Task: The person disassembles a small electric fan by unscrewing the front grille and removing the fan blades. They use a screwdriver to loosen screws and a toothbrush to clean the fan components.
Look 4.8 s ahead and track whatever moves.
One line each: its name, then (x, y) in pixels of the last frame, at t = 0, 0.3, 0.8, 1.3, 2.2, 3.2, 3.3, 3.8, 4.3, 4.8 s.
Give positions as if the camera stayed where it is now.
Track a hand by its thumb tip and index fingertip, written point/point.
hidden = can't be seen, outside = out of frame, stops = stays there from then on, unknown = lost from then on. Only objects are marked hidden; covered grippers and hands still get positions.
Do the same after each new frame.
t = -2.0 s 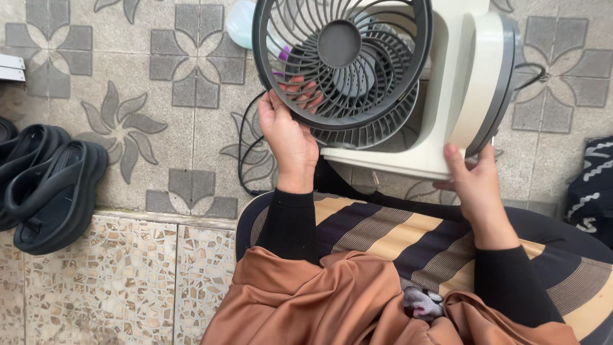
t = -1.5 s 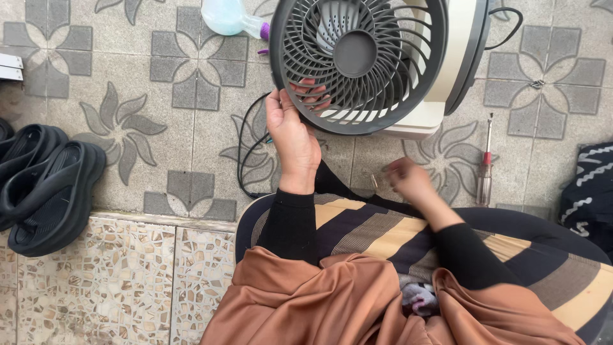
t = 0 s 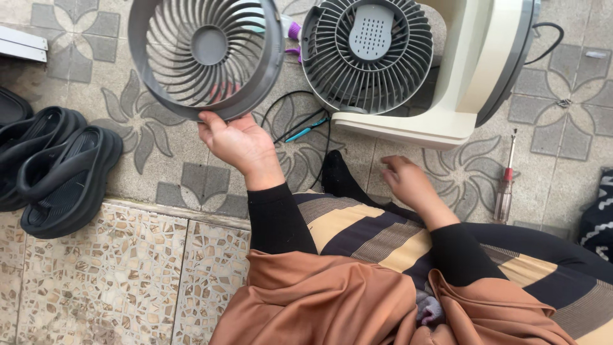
round dark gray front fan grille: (208, 46) (249, 27) (297, 41) (293, 46) (399, 193) (207, 185) (208, 177) (234, 130) (227, 126) (227, 126)
cream and gray electric fan body: (421, 62) (421, 62) (421, 62) (421, 62) (421, 62) (418, 71) (419, 66) (419, 65) (415, 77) (417, 73)
teal and black toothbrush: (305, 130) (305, 130) (306, 150) (307, 174) (473, 239) (364, 157) (366, 150) (364, 147) (361, 159) (397, 127)
left hand: (196, 114)/(199, 100) (223, 94)/(222, 77) (240, 87)/(252, 68) (232, 94)/(241, 72) (314, 164)/(327, 151) (238, 178)/(237, 176) (239, 176)/(239, 175) (244, 144)/(253, 149) (302, 108)/(316, 108) (295, 105)/(319, 104)
right hand: (381, 170)/(382, 159) (313, 148)/(314, 142) (302, 146)/(297, 132) (315, 195)/(302, 189) (481, 245)/(491, 237) (378, 148)/(372, 123) (372, 136)/(372, 118) (367, 133)/(368, 123) (349, 136)/(376, 140) (405, 84)/(413, 111)

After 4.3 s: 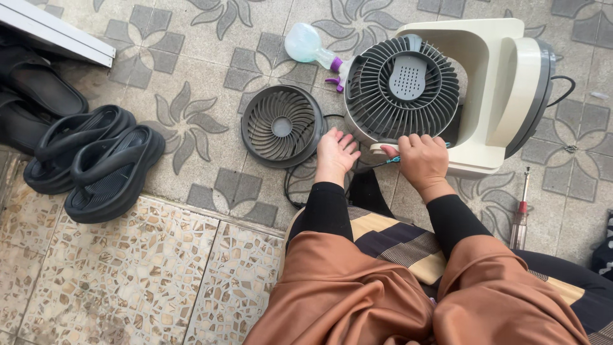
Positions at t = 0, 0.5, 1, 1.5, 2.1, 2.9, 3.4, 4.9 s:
cream and gray electric fan body: (443, 94) (440, 97) (434, 91) (484, 93) (472, 99) (470, 97) (480, 118) (457, 128)
teal and black toothbrush: (393, 160) (430, 129) (589, 112) outside (596, 81) outside outside hidden
left hand: (333, 126)/(343, 131) (327, 124)/(346, 127) (331, 90)/(350, 84) (401, 111)/(390, 91) (347, 25)/(354, 38) outside/(456, 11) (517, 43)/(485, 43) (402, 169)/(381, 157)
right hand: (381, 143)/(404, 148) (437, 96)/(441, 120) (557, 96)/(533, 120) (611, 97)/(564, 93) (568, 86)/(555, 78) (571, 93)/(571, 87) (562, 110)/(550, 96) (496, 132)/(481, 134)

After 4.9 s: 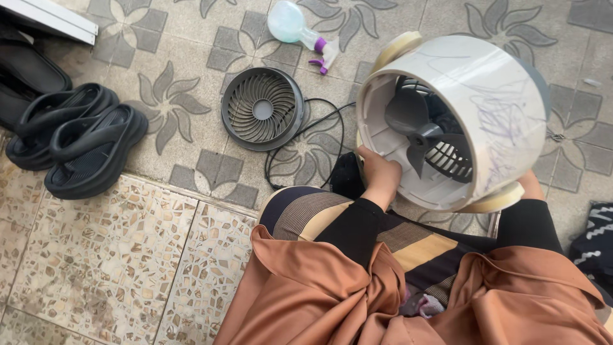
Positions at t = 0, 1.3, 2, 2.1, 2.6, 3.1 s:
cream and gray electric fan body: (452, 123) (449, 116) (446, 123) (444, 125) (439, 120) (427, 118)
teal and black toothbrush: hidden hidden (558, 153) (558, 153) (519, 171) (503, 167)
left hand: (392, 163)/(371, 148) (393, 144)/(375, 141) (387, 129)/(377, 135) (387, 127)/(374, 137) (378, 97)/(386, 104) (444, 213)/(372, 165)
right hand: (494, 129)/(478, 130) (525, 116)/(507, 108) (531, 143)/(526, 114) (531, 142)/(521, 111) (497, 162)/(487, 145) (488, 159)/(474, 148)

